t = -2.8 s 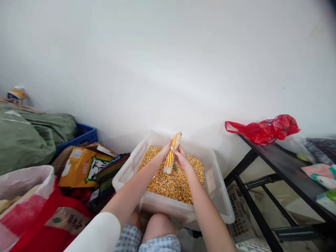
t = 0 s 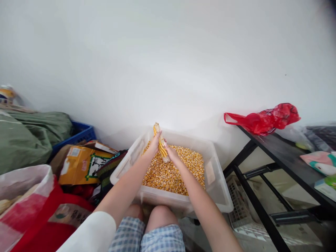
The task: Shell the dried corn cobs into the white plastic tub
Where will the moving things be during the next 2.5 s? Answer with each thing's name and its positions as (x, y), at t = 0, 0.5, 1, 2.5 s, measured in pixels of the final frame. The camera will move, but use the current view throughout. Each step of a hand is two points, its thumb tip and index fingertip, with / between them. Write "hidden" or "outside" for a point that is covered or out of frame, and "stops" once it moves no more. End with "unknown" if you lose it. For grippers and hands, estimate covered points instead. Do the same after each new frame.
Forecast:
right hand: (166, 145)/(161, 148) (172, 142)/(166, 145) (173, 142)/(166, 145) (165, 146)/(159, 150)

